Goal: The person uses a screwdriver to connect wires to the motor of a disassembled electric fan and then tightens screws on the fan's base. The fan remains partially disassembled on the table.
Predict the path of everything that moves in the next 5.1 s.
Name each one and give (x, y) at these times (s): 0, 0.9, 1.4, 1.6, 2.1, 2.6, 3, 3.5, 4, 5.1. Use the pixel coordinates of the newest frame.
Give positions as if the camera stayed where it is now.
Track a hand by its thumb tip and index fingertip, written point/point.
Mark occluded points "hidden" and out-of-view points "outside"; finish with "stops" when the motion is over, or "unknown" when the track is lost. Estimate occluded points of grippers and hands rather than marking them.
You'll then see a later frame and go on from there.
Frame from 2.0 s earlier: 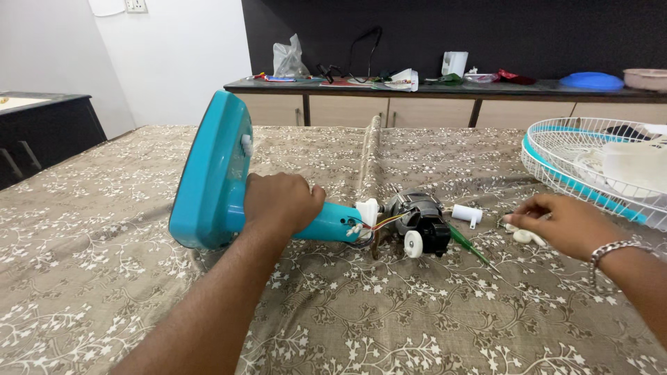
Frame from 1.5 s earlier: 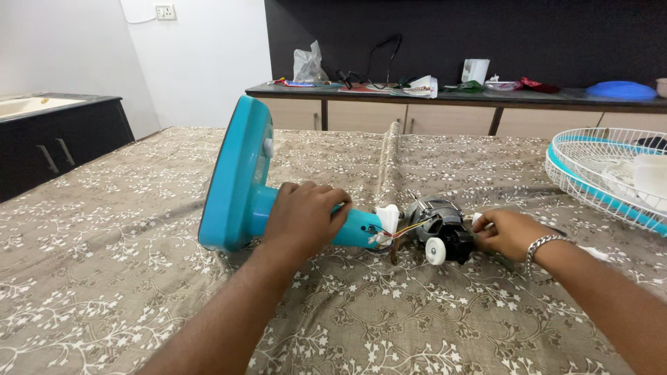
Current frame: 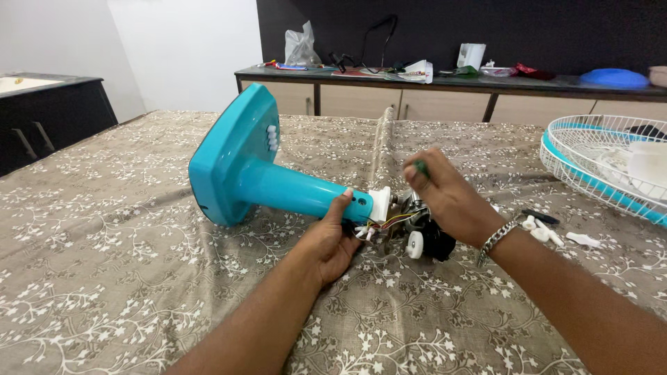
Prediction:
green-handled screwdriver: (420, 169) (388, 183) (388, 185) (389, 185) (379, 181) (379, 183) (375, 186) (370, 188) (382, 178) (364, 178)
right hand: (409, 168)/(404, 181) (389, 175)/(393, 175) (388, 178)/(396, 176) (390, 178)/(396, 174) (377, 173)/(378, 143) (377, 178)/(372, 144) (396, 155)/(389, 162) (385, 128)/(386, 164) (376, 163)/(379, 128) (362, 179)/(353, 155)

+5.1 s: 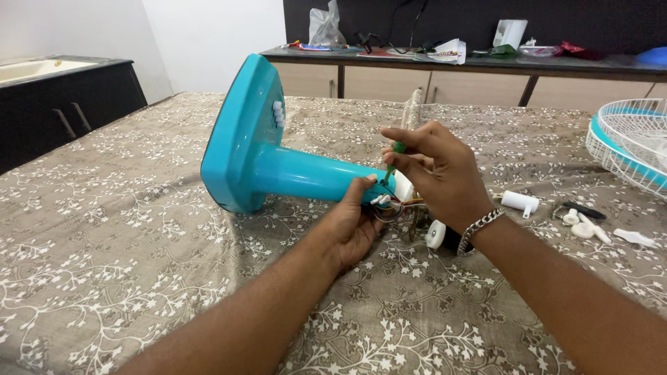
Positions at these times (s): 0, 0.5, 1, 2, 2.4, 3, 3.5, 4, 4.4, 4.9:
teal table fan body with attached motor: (302, 174) (315, 153) (310, 167) stops
green-handled screwdriver: (392, 164) (416, 154) (417, 155) (418, 163) (420, 162) (421, 156) (421, 158) (419, 161) (420, 161) (424, 158)
left hand: (370, 177)/(382, 184) (385, 164)/(391, 170) (381, 169)/(387, 170) stops
right hand: (391, 163)/(382, 138) (414, 151)/(418, 128) (421, 149)/(426, 121) (424, 162)/(428, 140) (428, 163)/(432, 138) (431, 153)/(440, 126) (439, 153)/(435, 136) (425, 159)/(430, 140) (426, 159)/(430, 139) (424, 153)/(431, 122)

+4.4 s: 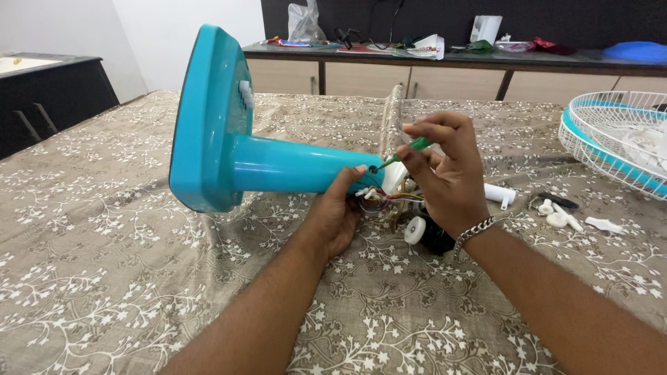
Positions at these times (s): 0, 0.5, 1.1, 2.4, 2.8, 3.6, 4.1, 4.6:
green-handled screwdriver: (398, 155) (402, 152) (403, 152) (386, 137) (428, 138) (476, 183) (521, 182) (511, 199)
left hand: (359, 167)/(367, 168) (360, 164)/(369, 167) (359, 163)/(368, 171) (348, 158)/(368, 174) (342, 160)/(369, 189) (426, 151)/(445, 105) (361, 150)/(337, 144) (348, 154)/(361, 173)
right hand: (404, 153)/(408, 133) (403, 147)/(408, 115) (414, 141)/(408, 119) (392, 128)/(389, 104) (453, 110)/(442, 104) (448, 138)/(428, 158) (493, 167)/(478, 176) (467, 216)/(484, 209)

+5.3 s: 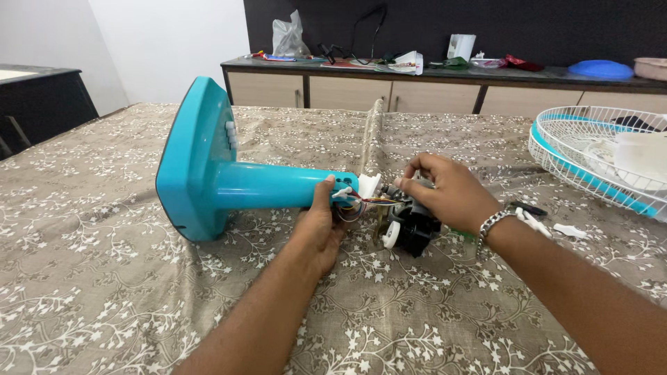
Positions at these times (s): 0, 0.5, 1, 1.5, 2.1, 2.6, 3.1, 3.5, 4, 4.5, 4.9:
long metal bolt: hidden (349, 184) (349, 184) (350, 186) (362, 163) (372, 143) (411, 152) (414, 165) (403, 160) (371, 162) (366, 177)
left hand: (329, 179)/(338, 189) (331, 182)/(343, 190) (334, 181)/(346, 189) (339, 183)/(345, 189) (340, 185)/(348, 189) (334, 183)/(342, 192) (333, 173)/(345, 231) (393, 174)/(387, 169) (392, 184)/(399, 171) (344, 167)/(350, 165) (350, 180)/(354, 171)
right hand: (397, 185)/(408, 186) (359, 200)/(365, 185) (359, 201)/(358, 185) (349, 194)/(357, 185) (349, 195)/(364, 188) (381, 130)/(387, 156) (416, 143)/(413, 158) (417, 155)/(400, 160) (407, 147)/(389, 158) (379, 172)/(374, 163) (374, 188)/(373, 174)

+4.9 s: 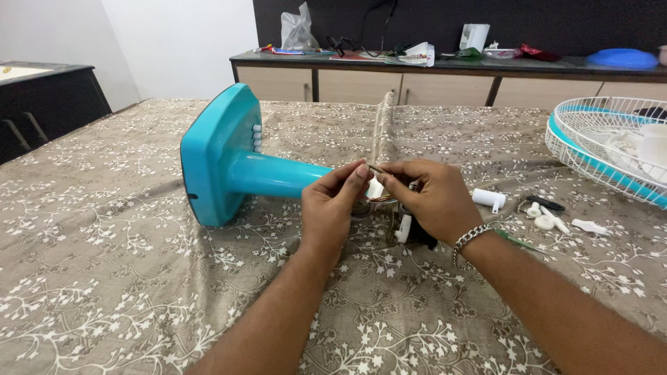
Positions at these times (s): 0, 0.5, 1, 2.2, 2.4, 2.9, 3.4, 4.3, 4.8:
long metal bolt: (375, 170) (371, 180) (373, 182) (375, 184) (376, 178) (380, 177) (383, 177) stops
left hand: (359, 173)/(364, 163) (358, 175)/(360, 170) (362, 180)/(362, 178) (367, 178)/(365, 175) (364, 176)/(361, 163) (372, 184)/(369, 168) (369, 184)/(359, 173) stops
right hand: (383, 181)/(382, 167) (374, 190)/(378, 181) (373, 193)/(379, 192) (377, 194)/(378, 190) (380, 184)/(391, 177) (383, 179)/(391, 160) (400, 167)/(390, 172) (398, 172)/(395, 183) (400, 171)/(395, 176)

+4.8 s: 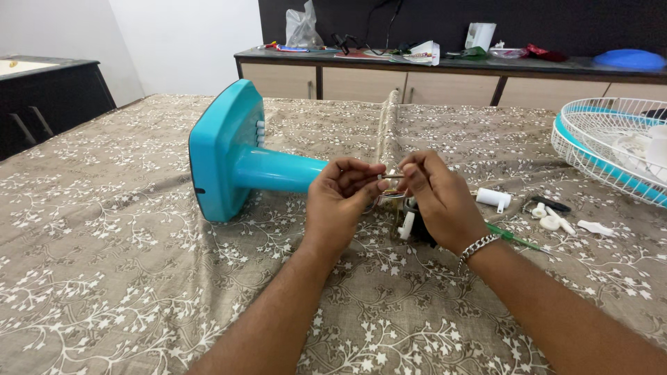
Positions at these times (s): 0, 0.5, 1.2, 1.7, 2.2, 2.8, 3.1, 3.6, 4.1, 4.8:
green-handled screwdriver: (507, 235) (502, 234) (498, 233) (485, 117) (435, 141) (427, 146) (427, 147) (425, 145) (423, 162) (427, 151)
long metal bolt: (392, 176) (393, 178) (370, 169) (374, 172) (378, 177) (380, 179) (380, 179) (380, 180) (382, 179) (372, 165)
left hand: (378, 182)/(366, 167) (378, 184)/(365, 166) (373, 179)/(366, 166) (379, 179)/(366, 171) (381, 188)/(370, 181) (383, 189)/(372, 181) (382, 189)/(371, 181) (383, 191)/(371, 182) (376, 185)/(372, 171) (361, 174)/(357, 163)
right hand: (407, 168)/(402, 173) (423, 149)/(413, 181) (485, 237)/(489, 230) (496, 105)/(486, 111) (443, 133)/(442, 130) (430, 139)/(435, 133) (432, 140)/(436, 131) (423, 150)/(456, 107) (447, 147)/(444, 136) (458, 140)/(456, 137)

